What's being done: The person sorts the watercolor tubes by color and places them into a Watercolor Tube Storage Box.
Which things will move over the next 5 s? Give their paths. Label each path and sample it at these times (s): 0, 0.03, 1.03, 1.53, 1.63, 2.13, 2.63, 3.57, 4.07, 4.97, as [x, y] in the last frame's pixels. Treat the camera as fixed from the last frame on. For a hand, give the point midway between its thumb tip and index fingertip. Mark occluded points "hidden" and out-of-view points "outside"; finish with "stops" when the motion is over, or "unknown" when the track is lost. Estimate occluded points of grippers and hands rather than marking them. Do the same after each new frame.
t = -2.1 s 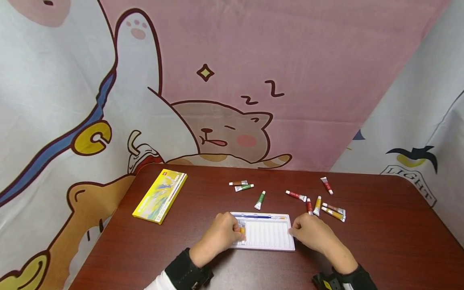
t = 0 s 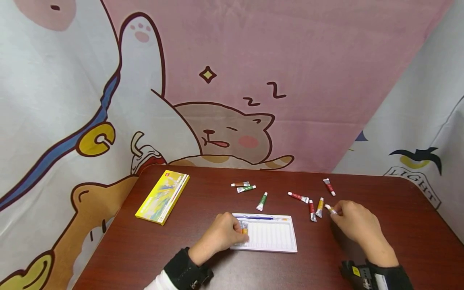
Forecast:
ochre paint tube: [336, 214] [336, 213] [277, 229] [270, 231] [268, 231] [260, 224] [253, 223] [249, 230] stops
left hand: [242, 242] [242, 242] [266, 233] [269, 239] [269, 239] [261, 231] [252, 232] [243, 240] [245, 240] [249, 243]
right hand: [335, 218] [334, 217] [274, 236] [267, 235] [267, 234] [275, 224] [294, 237] stops

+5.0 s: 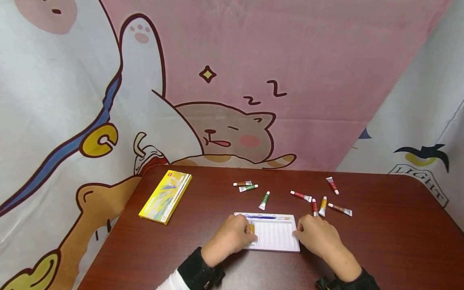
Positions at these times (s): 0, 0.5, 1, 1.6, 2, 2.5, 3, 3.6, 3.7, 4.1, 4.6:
yellow paint tube: [323, 206] [323, 206] [323, 206] [323, 206] [323, 206] [322, 207] [323, 208] [309, 200] [303, 201] [278, 219] [273, 227]
left hand: [251, 243] [251, 243] [251, 244] [250, 243] [251, 243] [251, 243] [251, 243] [259, 221] [261, 219] [269, 225] [276, 235]
right hand: [298, 238] [297, 239] [297, 238] [328, 209] [327, 212] [326, 218] [327, 215] [312, 204] [307, 206] [284, 223] [276, 230]

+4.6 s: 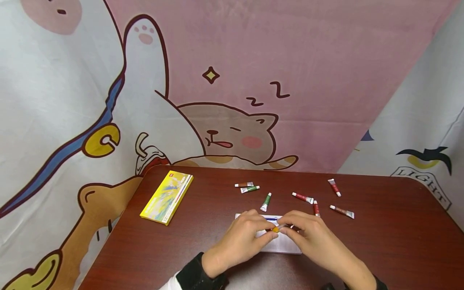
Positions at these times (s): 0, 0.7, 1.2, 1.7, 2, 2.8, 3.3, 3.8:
yellow paint tube: [276, 229] [268, 225] [261, 224] [256, 222] [254, 223] [254, 226] [256, 230] [257, 229]
left hand: [279, 237] [273, 230] [264, 228] [258, 227] [254, 232] [246, 237] [249, 240] [252, 239]
right hand: [278, 232] [285, 223] [302, 235] [300, 241] stops

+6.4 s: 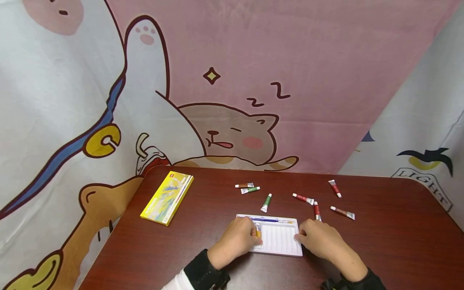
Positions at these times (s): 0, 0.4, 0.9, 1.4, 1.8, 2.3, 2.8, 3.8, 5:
reddish-brown paint tube: [244, 185] [244, 185] [244, 185] [244, 185] [244, 185] [249, 185] [248, 185] [245, 189] [264, 230]
left hand: [256, 246] [256, 246] [256, 246] [257, 245] [252, 212] [246, 185] [243, 187] [244, 195] [259, 241]
right hand: [300, 243] [318, 216] [334, 210] [316, 221] [305, 231] [301, 240] stops

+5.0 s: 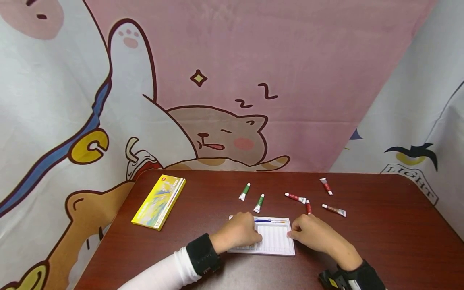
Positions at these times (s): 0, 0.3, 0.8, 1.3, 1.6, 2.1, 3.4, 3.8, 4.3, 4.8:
left hand: [251, 242] [256, 244] [252, 244] [254, 246] [253, 247] [253, 241] [226, 237] stops
right hand: [291, 240] [292, 240] [292, 241] [292, 241] [291, 241] [292, 240] [292, 239] [306, 205] [331, 204] [333, 217]

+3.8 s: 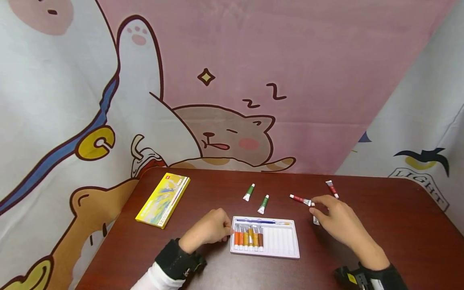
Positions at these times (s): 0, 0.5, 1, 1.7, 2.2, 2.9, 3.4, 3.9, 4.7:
dark brown paint tube: [339, 212] [337, 212] [337, 214] [325, 209] [302, 216] [281, 229] [272, 238] [272, 240] [265, 239]
right hand: [312, 208] [337, 207] [339, 220] [322, 213] [299, 220] [276, 235] [268, 239] [268, 238] [264, 237]

